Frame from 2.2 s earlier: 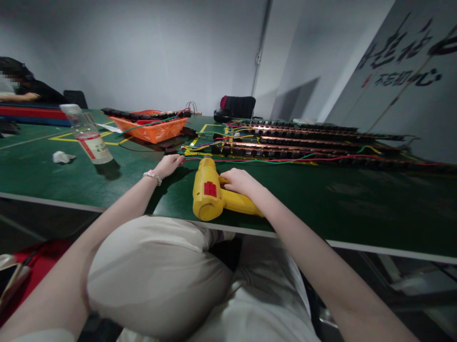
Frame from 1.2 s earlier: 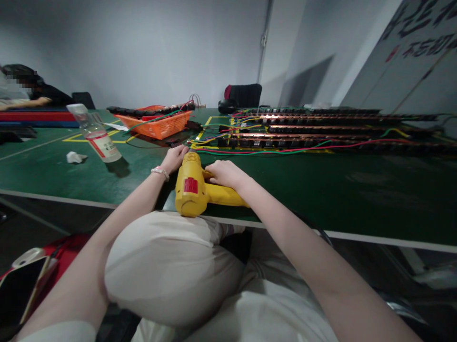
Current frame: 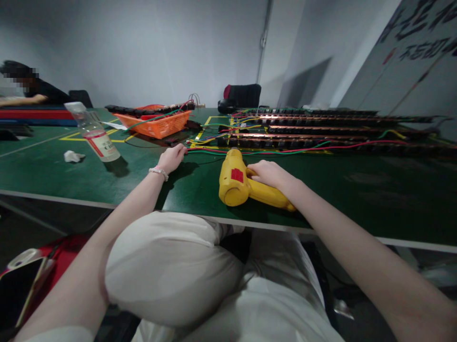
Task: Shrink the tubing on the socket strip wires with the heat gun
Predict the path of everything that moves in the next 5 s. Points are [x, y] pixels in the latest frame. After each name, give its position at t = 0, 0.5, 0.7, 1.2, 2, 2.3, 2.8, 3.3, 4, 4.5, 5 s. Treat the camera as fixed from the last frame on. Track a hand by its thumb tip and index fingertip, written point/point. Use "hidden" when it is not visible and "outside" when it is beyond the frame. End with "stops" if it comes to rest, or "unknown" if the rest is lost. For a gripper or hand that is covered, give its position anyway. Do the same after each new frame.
yellow heat gun: [240, 183] [234, 183] [220, 182] [195, 184] [194, 185] [195, 185] [225, 183] [241, 181] [197, 185] [189, 185] [221, 184]
right hand: [250, 176]/[248, 175] [243, 175]/[241, 174] [230, 173]/[230, 171] [208, 175]/[208, 171] [207, 175]/[207, 171] [209, 175]/[209, 171] [235, 175]/[236, 172] [249, 174]/[248, 173] [208, 174]/[209, 170] [204, 175]/[204, 171] [231, 176]/[232, 173]

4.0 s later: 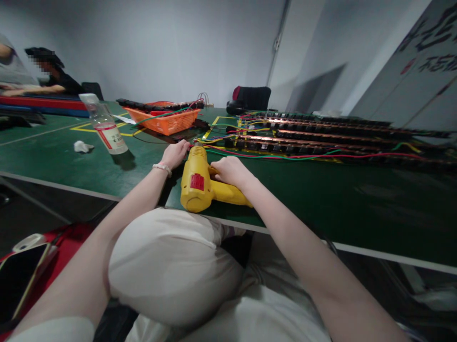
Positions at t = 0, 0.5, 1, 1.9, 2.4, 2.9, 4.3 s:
yellow heat gun: [202, 184] [194, 184] [225, 185] [241, 187] [200, 185] [210, 182] [199, 186]
right hand: [214, 174]/[214, 170] [210, 175]/[210, 171] [237, 178]/[238, 175] [249, 178]/[249, 176] [213, 175]/[213, 171] [222, 175]/[223, 170] [212, 176]/[213, 171]

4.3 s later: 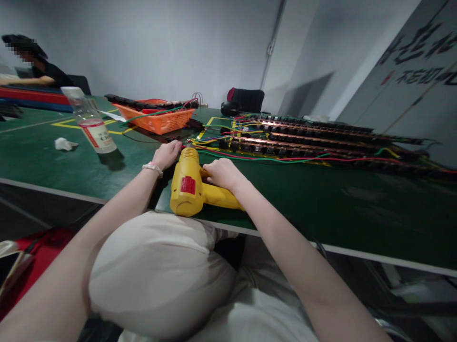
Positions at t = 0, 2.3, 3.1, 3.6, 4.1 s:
yellow heat gun: [193, 187] [242, 188] [242, 188] [242, 190] [223, 188]
left hand: [181, 144]/[180, 151] [186, 156]/[189, 155] [182, 150]/[182, 148] [182, 150]/[184, 154] [182, 146]/[181, 153]

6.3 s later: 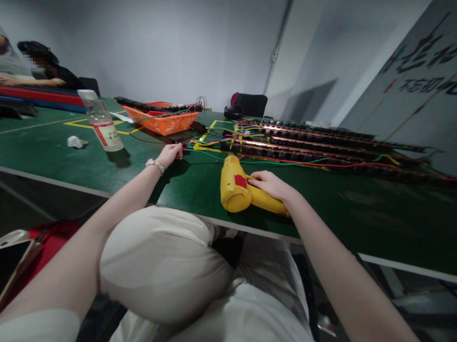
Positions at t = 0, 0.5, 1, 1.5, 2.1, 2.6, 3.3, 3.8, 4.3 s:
yellow heat gun: [241, 189] [226, 185] [192, 185] [189, 186] [213, 188] [232, 192] [223, 189] [198, 187] [197, 187]
right hand: [247, 180]/[246, 185] [235, 178]/[235, 182] [204, 176]/[207, 180] [200, 175]/[206, 181] [222, 179]/[225, 184] [238, 180]/[239, 186] [224, 164]/[227, 176] [203, 163]/[207, 172] [206, 163]/[207, 173]

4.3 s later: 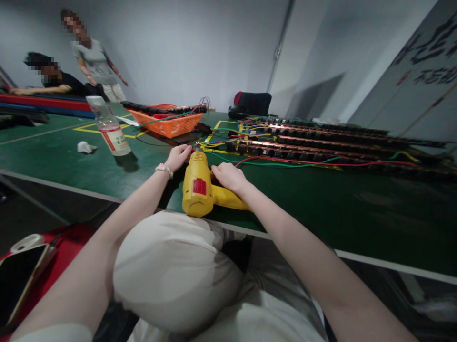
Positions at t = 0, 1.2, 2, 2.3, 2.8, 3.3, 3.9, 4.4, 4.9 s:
yellow heat gun: [203, 189] [236, 193] [221, 189] [208, 188] [201, 188] [211, 189] [242, 191] [237, 189] [211, 186]
right hand: [212, 166]/[214, 175] [245, 177]/[243, 189] [230, 182]/[230, 184] [218, 180]/[218, 181] [212, 180]/[212, 180] [223, 181]/[223, 183] [250, 185]/[251, 188] [247, 182]/[246, 186] [222, 176]/[222, 178]

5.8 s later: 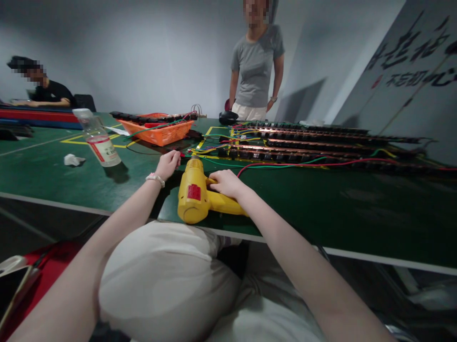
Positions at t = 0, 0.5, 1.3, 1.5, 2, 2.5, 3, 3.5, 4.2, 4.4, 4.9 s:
yellow heat gun: [199, 195] [227, 197] [221, 194] [211, 194] [191, 195] [192, 195] [219, 195] [244, 196] [243, 196] [236, 195] [202, 193]
right hand: [209, 185]/[211, 187] [235, 188]/[237, 191] [231, 186]/[233, 189] [220, 185]/[222, 187] [203, 184]/[204, 185] [203, 184]/[204, 186] [227, 187]/[229, 190] [251, 189]/[248, 192] [252, 189]/[248, 192] [246, 188]/[243, 192] [213, 183]/[213, 186]

